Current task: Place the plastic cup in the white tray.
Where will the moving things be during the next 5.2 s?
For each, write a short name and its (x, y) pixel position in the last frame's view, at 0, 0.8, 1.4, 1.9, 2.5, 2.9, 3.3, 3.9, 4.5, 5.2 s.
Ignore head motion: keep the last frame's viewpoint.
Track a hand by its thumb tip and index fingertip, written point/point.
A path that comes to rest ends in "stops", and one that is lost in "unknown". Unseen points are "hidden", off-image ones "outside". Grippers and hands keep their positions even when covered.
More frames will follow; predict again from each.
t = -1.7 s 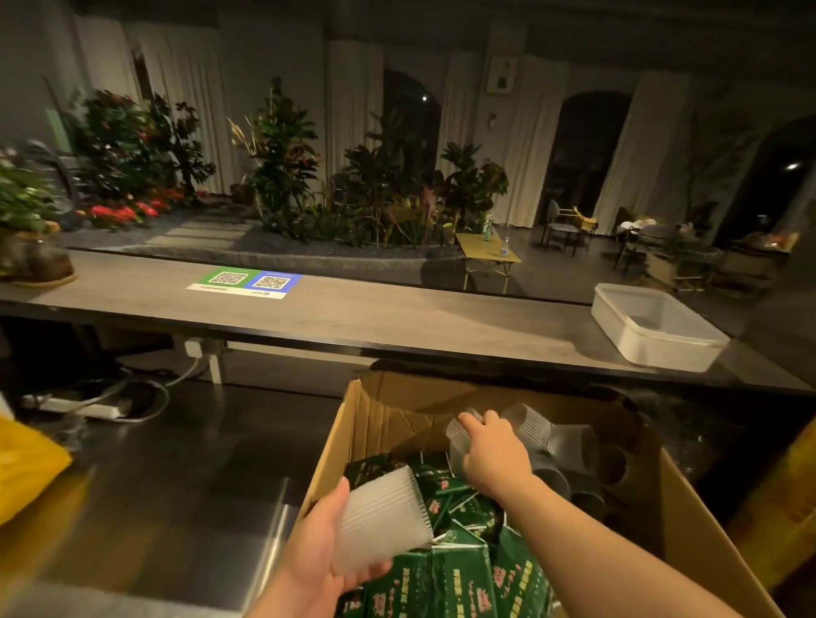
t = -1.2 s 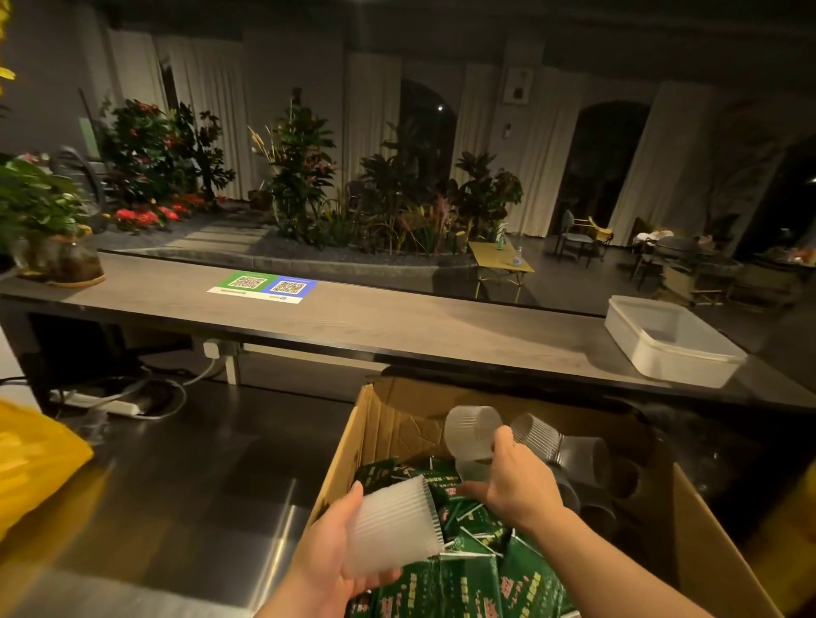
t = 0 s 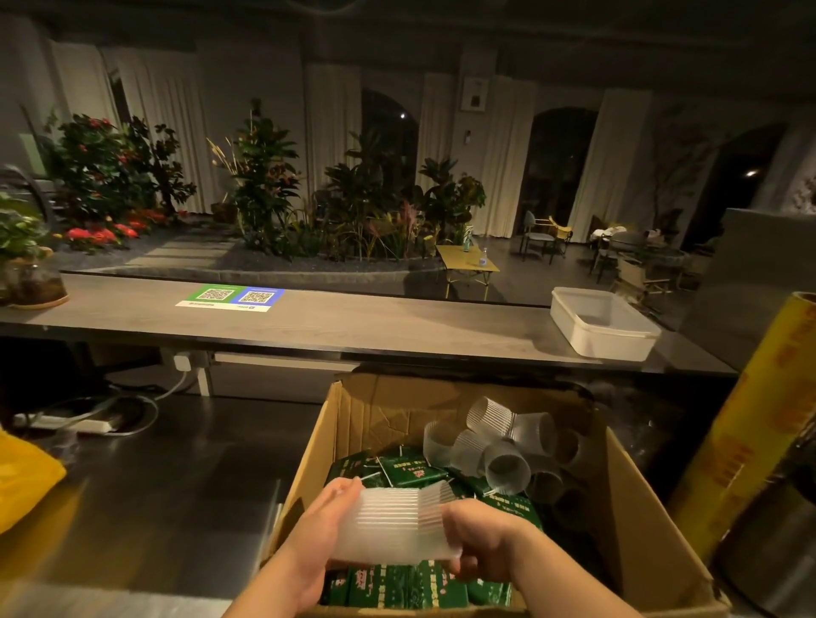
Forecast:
stack of ribbed plastic cups: (383, 525) (409, 509) (402, 499) (404, 504) (407, 504) (407, 509) stops
clear ribbed plastic cup: (490, 418) (488, 416) (476, 421) (459, 460) (422, 484) hidden hidden hidden hidden hidden
clear ribbed plastic cup: (472, 452) (472, 452) (472, 452) (472, 452) (472, 452) (452, 475) (451, 466) (452, 480) hidden hidden
clear ribbed plastic cup: (533, 433) (533, 433) (533, 433) (533, 433) (533, 433) (533, 433) (533, 433) (533, 433) (531, 438) (436, 463)
left hand: (359, 479)/(371, 500) (424, 540)/(395, 462) (421, 540)/(381, 470) (419, 543)/(383, 476) (414, 548)/(384, 474) (414, 554)/(384, 483) stops
right hand: (428, 523)/(412, 534) (497, 432)/(473, 398) (502, 413)/(492, 418) (461, 453)/(467, 449) (430, 443)/(418, 480) (447, 480)/(456, 453) (457, 450)/(455, 463) (440, 459)/(442, 468) (500, 449)/(511, 438) (454, 468)/(444, 460)

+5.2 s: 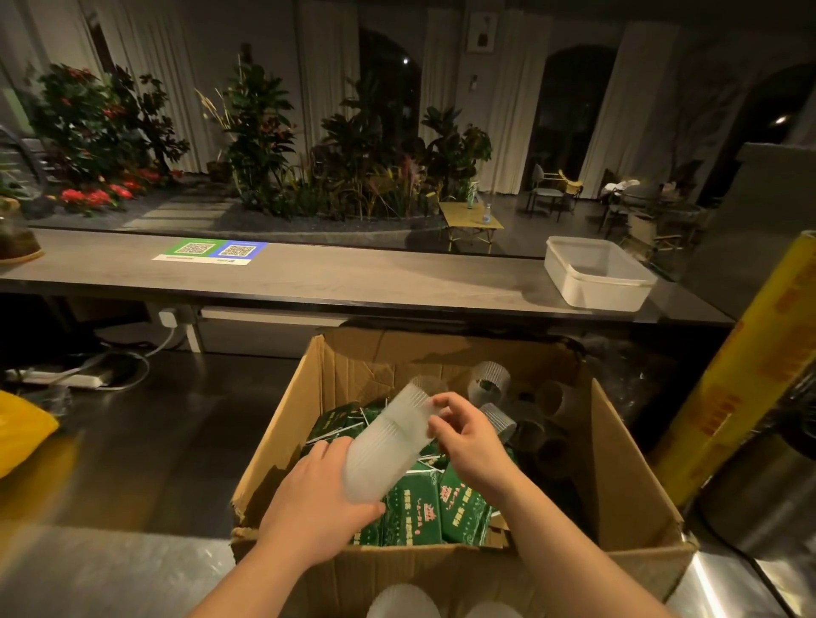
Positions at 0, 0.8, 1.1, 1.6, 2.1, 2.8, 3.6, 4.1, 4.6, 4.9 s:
clear ribbed plastic cup: (496, 423) (452, 415) (409, 413) hidden hidden hidden hidden hidden hidden hidden
clear ribbed plastic cup: (555, 400) (555, 400) (555, 400) (555, 400) (555, 400) (542, 394) (529, 388) (465, 409) (421, 445) hidden
right hand: (428, 417)/(418, 410) (473, 421)/(471, 417) (430, 430)/(421, 413) (439, 406)/(422, 401) (433, 387)/(435, 391) (507, 407)/(505, 392) (516, 422)/(515, 389) (453, 417)/(447, 415) (438, 420)/(427, 439) (532, 405)/(543, 390)

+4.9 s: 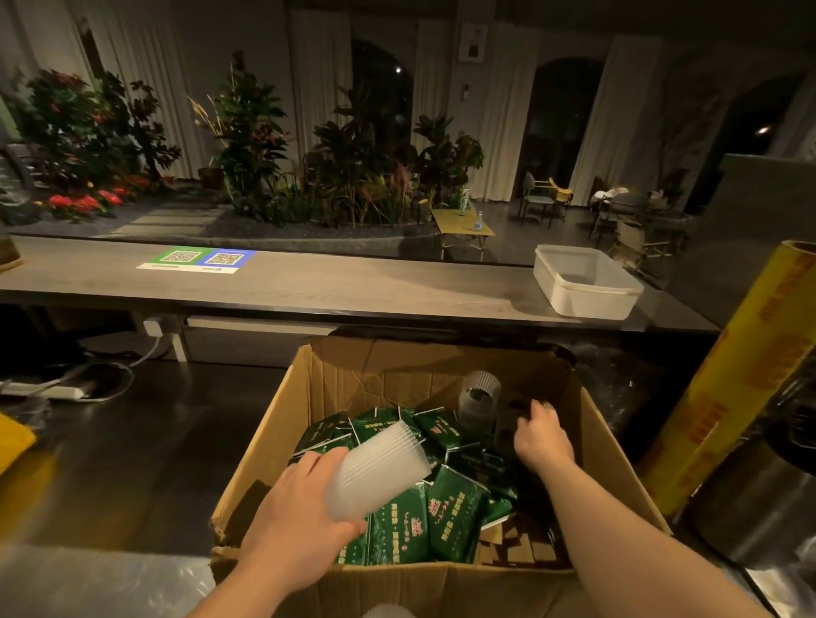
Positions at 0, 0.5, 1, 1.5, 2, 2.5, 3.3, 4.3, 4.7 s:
clear ribbed plastic cup: (479, 396) (479, 396) (479, 396) (479, 396) (479, 396) (478, 401) (430, 416) hidden hidden
clear ribbed plastic cup: (510, 431) (484, 427) (484, 437) (419, 419) (403, 436) hidden hidden hidden hidden
clear ribbed plastic cup: hidden hidden hidden hidden hidden hidden hidden (431, 392) (415, 420)
left hand: (371, 513)/(351, 440) (372, 513)/(352, 442) (372, 511)/(350, 441) (375, 509)/(345, 444) (378, 506)/(348, 444) (377, 509)/(351, 440) (378, 500)/(349, 436) stops
right hand: (522, 414)/(533, 399) (499, 426)/(521, 423) (481, 442)/(498, 413) (427, 416)/(447, 429) (409, 421)/(391, 440) (493, 383)/(504, 359) (428, 403)/(441, 411) (443, 380)/(440, 406) (419, 398)/(409, 416)

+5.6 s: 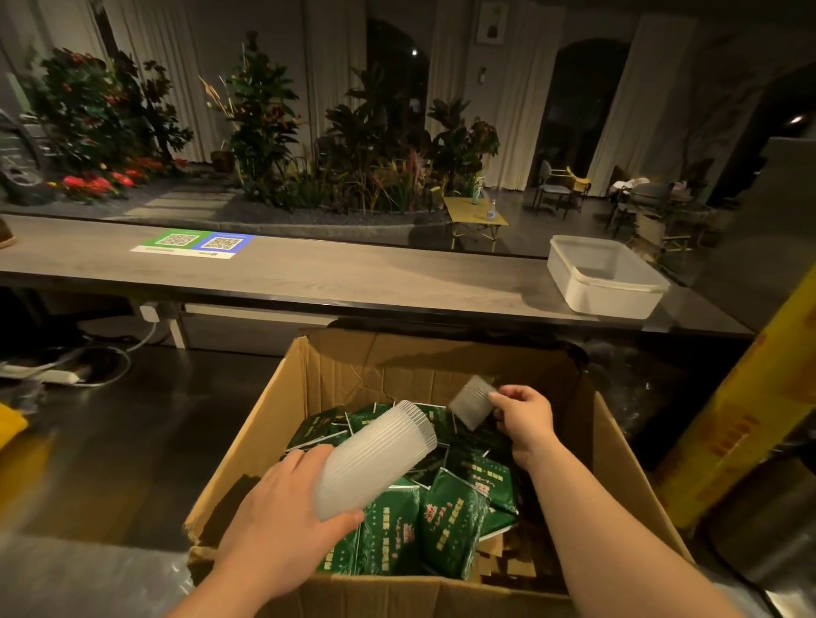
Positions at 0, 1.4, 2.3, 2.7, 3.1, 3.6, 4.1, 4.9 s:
stack of ribbed plastic cups: (375, 460) (377, 468) (377, 468) (381, 462) (382, 460) (381, 458) (403, 463) (419, 476)
clear ribbed plastic cup: hidden (476, 417) (425, 433) hidden hidden hidden hidden hidden
clear ribbed plastic cup: hidden hidden hidden hidden (531, 425) (493, 410) (488, 423) hidden
left hand: (367, 503)/(337, 440) (368, 509)/(338, 439) (367, 512)/(339, 443) (367, 505)/(337, 439) (369, 501)/(338, 436) (368, 500)/(339, 433) (371, 522)/(354, 437) (384, 559)/(368, 445)
right hand: (491, 395)/(496, 389) (502, 415)/(504, 404) (435, 429)/(422, 430) (523, 434)/(521, 425) (542, 427)/(541, 427) (512, 384)/(501, 394) (471, 428)/(460, 429) (433, 447)/(455, 393)

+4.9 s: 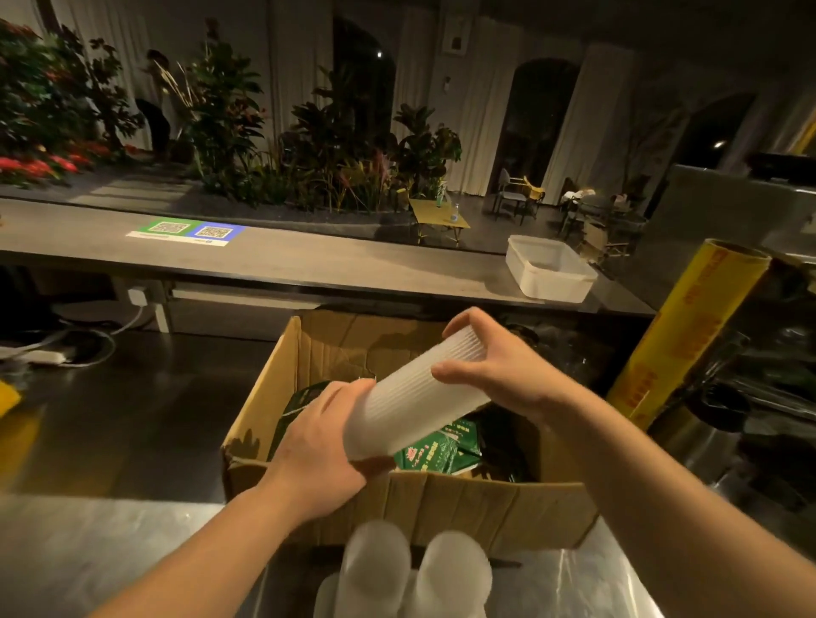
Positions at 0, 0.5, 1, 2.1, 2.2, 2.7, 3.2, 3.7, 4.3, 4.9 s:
stack of ribbed plastic cups: (416, 395) (515, 535) outside outside outside outside outside outside outside (486, 611)
white plastic tray with cups: (326, 596) (326, 596) (326, 596) (326, 596) (326, 596) (326, 596) (326, 596) (326, 596) outside outside
stack of ribbed plastic cups: (374, 570) (374, 570) (374, 570) (374, 570) (374, 570) (374, 570) (374, 570) (374, 570) (380, 560) (386, 453)
stack of ribbed plastic cups: (453, 576) (453, 576) (453, 576) (453, 576) (453, 576) (453, 576) (453, 576) (453, 576) (449, 550) (464, 448)
left hand: (387, 463)/(374, 381) outside/(484, 505) outside/(507, 596) outside/(449, 576) outside/(448, 572) outside/(439, 574) outside/(454, 562) (336, 520)/(337, 516) (358, 562)/(352, 602) (347, 469)/(332, 531)
right hand: (428, 368)/(441, 336) (483, 509)/(500, 428) outside/(483, 583) outside outside outside outside/(419, 600) (514, 563)/(511, 545) outside (493, 585)/(497, 575)

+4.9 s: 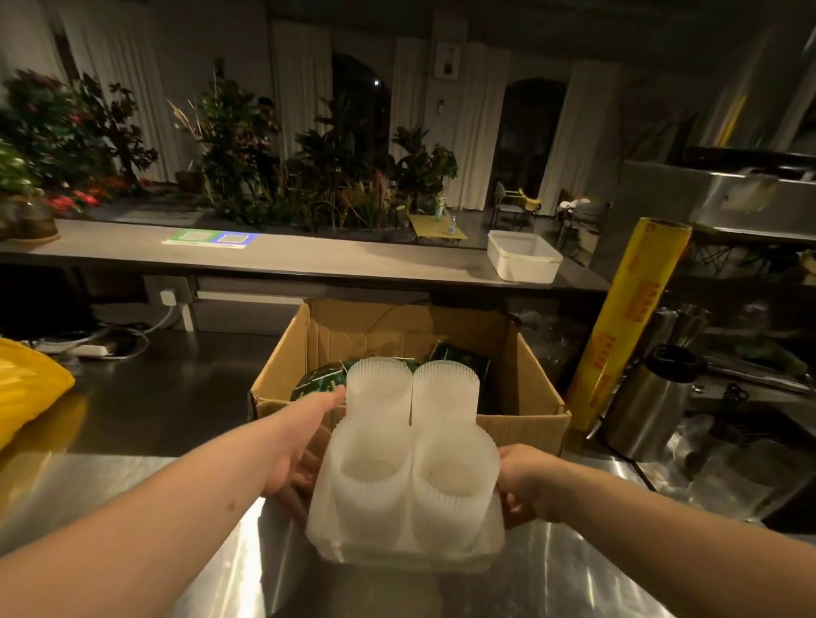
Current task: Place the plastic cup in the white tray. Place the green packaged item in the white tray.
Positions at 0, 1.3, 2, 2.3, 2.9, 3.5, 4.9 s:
stack of ribbed plastic cups: (453, 484) (480, 224) stops
white plastic tray with cups: (405, 522) (450, 264) (454, 253) stops
empty white plastic tray: (523, 256) (523, 256) (523, 256) (525, 250) (532, 206) (401, 403) (399, 521)
stack of ribbed plastic cups: (379, 390) (428, 190) (439, 181) (442, 177) hidden hidden hidden
stack of ribbed plastic cups: (445, 394) (467, 180) (470, 182) (471, 181) hidden hidden hidden
stack of ribbed plastic cups: (372, 484) (446, 217) stops
left hand: (347, 390)/(338, 446) (429, 242)/(433, 262) (429, 227)/(435, 243) (422, 231)/(429, 247) (434, 201)/(442, 216) (342, 372)/(331, 362) (374, 337)/(379, 340)
right hand: (465, 486)/(470, 482) (468, 266)/(480, 258) (463, 243)/(463, 256) (500, 258)/(512, 249) (531, 242)/(536, 235) (488, 456)/(476, 445) (425, 348)/(424, 349)

